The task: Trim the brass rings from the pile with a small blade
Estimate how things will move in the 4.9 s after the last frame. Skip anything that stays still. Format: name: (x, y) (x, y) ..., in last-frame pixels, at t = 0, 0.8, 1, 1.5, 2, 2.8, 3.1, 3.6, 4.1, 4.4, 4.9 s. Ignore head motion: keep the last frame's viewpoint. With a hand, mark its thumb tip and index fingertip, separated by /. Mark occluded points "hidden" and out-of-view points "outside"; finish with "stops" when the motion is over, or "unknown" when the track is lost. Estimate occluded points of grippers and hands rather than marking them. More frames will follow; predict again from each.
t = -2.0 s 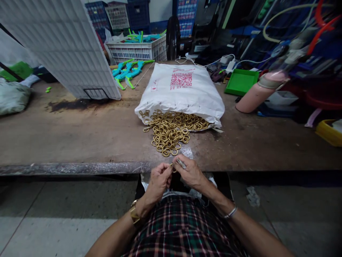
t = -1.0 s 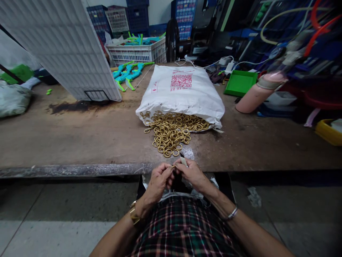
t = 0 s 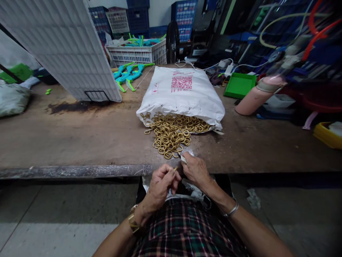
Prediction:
small blade with white handle: (183, 158) (181, 161) (179, 165) (179, 161) (179, 162) (175, 170) (174, 164) (176, 150) (180, 160) stops
brass ring: (176, 154) (174, 164) (172, 170) (170, 167) (170, 168) (170, 168) (168, 169) (165, 170) hidden hidden hidden
brass ring: hidden hidden hidden hidden hidden hidden hidden hidden (170, 159) (169, 163) (169, 166)
left hand: (174, 171)/(176, 179) (169, 164)/(170, 167) (171, 166)/(171, 171) (170, 166)/(172, 168) (171, 168)/(171, 174) (169, 167)/(169, 174) (168, 170)/(168, 178) (165, 168)/(166, 165) (167, 161)/(167, 162) (171, 165)/(171, 170) (166, 165)/(169, 170)
right hand: (184, 161)/(182, 159) (177, 161)/(175, 161) (173, 165)/(172, 167) (171, 163)/(173, 172) (171, 164)/(172, 168) (177, 173)/(173, 174) (179, 169)/(176, 166) (178, 151)/(174, 149) (173, 159)/(171, 161) (170, 158)/(172, 165) (173, 160)/(174, 168)

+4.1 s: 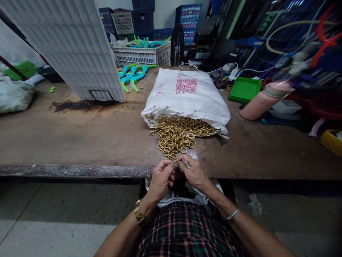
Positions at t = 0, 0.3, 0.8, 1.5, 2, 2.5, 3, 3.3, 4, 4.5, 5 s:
small blade with white handle: (186, 163) (183, 162) (186, 163) (184, 162) (186, 149) (188, 158) (185, 165) (185, 165) (185, 169) (178, 172) (180, 161)
brass ring: (175, 162) (175, 166) (175, 169) (178, 173) hidden hidden hidden hidden hidden hidden hidden
brass ring: (183, 151) (183, 151) (183, 151) (183, 151) (182, 156) (181, 163) (179, 173) (176, 171) (174, 169) (173, 171) (172, 173)
left hand: (173, 163)/(173, 164) (177, 168)/(177, 173) (173, 168)/(175, 173) (177, 173)/(177, 179) (171, 168)/(173, 166) (175, 168)/(176, 163) (178, 176)/(182, 170) (178, 173)/(178, 178) (174, 169)/(173, 174) (172, 170)/(172, 176) (170, 174)/(172, 182)
right hand: (178, 162)/(177, 164) (176, 161)/(177, 168) (179, 163)/(180, 171) (187, 166)/(184, 163) (186, 150)/(187, 148) (181, 162)/(181, 162) (180, 175)/(178, 172) (177, 166)/(179, 174) (179, 169)/(180, 174) (180, 176)/(175, 174) (182, 164)/(179, 162)

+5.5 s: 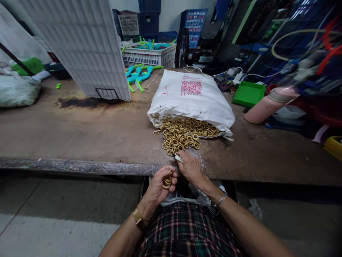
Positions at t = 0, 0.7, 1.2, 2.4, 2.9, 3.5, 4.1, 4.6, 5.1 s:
small blade with white handle: (178, 158) (189, 160) (186, 163) (180, 169) (179, 170) (189, 161) (184, 164) (187, 163) (178, 172)
brass ring: (179, 162) (181, 169) (179, 167) (176, 166) (175, 166) (178, 170) (176, 171) (176, 169) (174, 169)
left hand: (171, 169)/(173, 169) (178, 170)/(181, 166) (180, 169)/(180, 173) (178, 168)/(176, 174) (177, 168)/(175, 173) (179, 171)/(178, 177) (177, 171)/(176, 177) stops
right hand: (180, 159)/(178, 157) (181, 164)/(181, 164) (179, 164)/(181, 172) (183, 172)/(177, 169) (184, 174)/(178, 170) (184, 160)/(182, 165) (176, 165)/(180, 172) (180, 163)/(181, 170) (181, 174)/(176, 173)

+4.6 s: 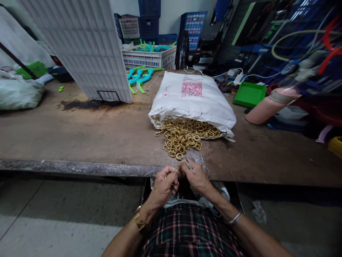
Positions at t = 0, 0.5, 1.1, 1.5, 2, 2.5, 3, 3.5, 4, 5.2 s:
small blade with white handle: (189, 164) (180, 174) (176, 172) (183, 160) (182, 156) (185, 157) (184, 167) (183, 164) (184, 164) (180, 173)
brass ring: (177, 171) (175, 170) (173, 169) (174, 172) (170, 173) hidden hidden hidden hidden hidden
left hand: (178, 172)/(177, 176) (177, 172)/(176, 176) (174, 170)/(172, 175) (174, 173)/(174, 178) (170, 170)/(170, 174) (169, 170)/(168, 174) (177, 168)/(177, 169) (176, 170)/(176, 175) (177, 170)/(177, 175) (177, 172)/(176, 180)
right hand: (181, 164)/(182, 171) (183, 176)/(178, 175) (183, 174)/(179, 170) (188, 163)/(184, 162) (181, 157)/(182, 154) (185, 158)/(184, 157) (179, 166)/(179, 167) (177, 164)/(179, 169) (178, 165)/(181, 171) (186, 176)/(180, 172)

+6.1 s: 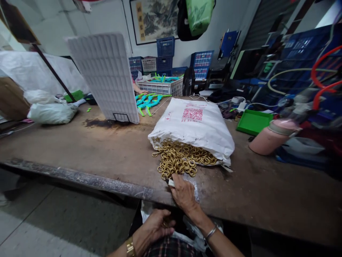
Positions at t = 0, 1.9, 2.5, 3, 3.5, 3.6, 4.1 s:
small blade with white handle: (171, 183) (173, 181) (171, 182) (173, 183) (185, 190) (185, 190) (183, 192)
brass ring: hidden hidden hidden hidden (176, 188) (176, 189) (175, 195)
right hand: (174, 185)/(172, 179) (176, 185)/(175, 181) (175, 187)/(173, 183) (179, 189)/(176, 182) (180, 188)/(179, 187) (179, 187)/(178, 190) (177, 189)/(179, 197)

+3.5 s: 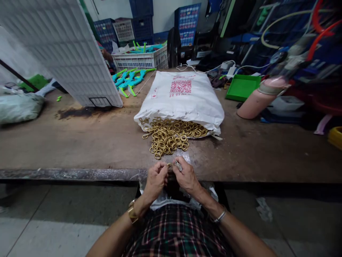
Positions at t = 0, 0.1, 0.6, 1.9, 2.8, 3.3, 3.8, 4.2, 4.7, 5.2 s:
small blade with white handle: (178, 166) (178, 165) (177, 167) (186, 148) (181, 163) (179, 165) (177, 163) (171, 173) (184, 157) (185, 152)
brass ring: (169, 165) (169, 167) (169, 172) (173, 173) hidden hidden hidden hidden hidden hidden
brass ring: hidden hidden hidden hidden (171, 172) (169, 171) (168, 171) (166, 170) (168, 175) (158, 185)
brass ring: hidden hidden hidden hidden (179, 151) (179, 151) (179, 151) (179, 151) (179, 151) (172, 160)
left hand: (170, 165)/(170, 170) (170, 168)/(170, 171) (169, 171)/(169, 176) (173, 171)/(174, 175) (169, 173)/(172, 167) (166, 173)/(168, 174) (167, 170)/(168, 177) (165, 169)/(165, 174) (167, 174)/(168, 181) (165, 172)/(166, 172)
right hand: (173, 164)/(172, 164) (172, 164)/(172, 166) (170, 166)/(172, 172) (185, 148)/(188, 144) (171, 169)/(173, 166) (170, 167)/(172, 174) (171, 166)/(172, 173) (173, 175)/(169, 176) (185, 160)/(184, 157) (184, 153)/(185, 151)

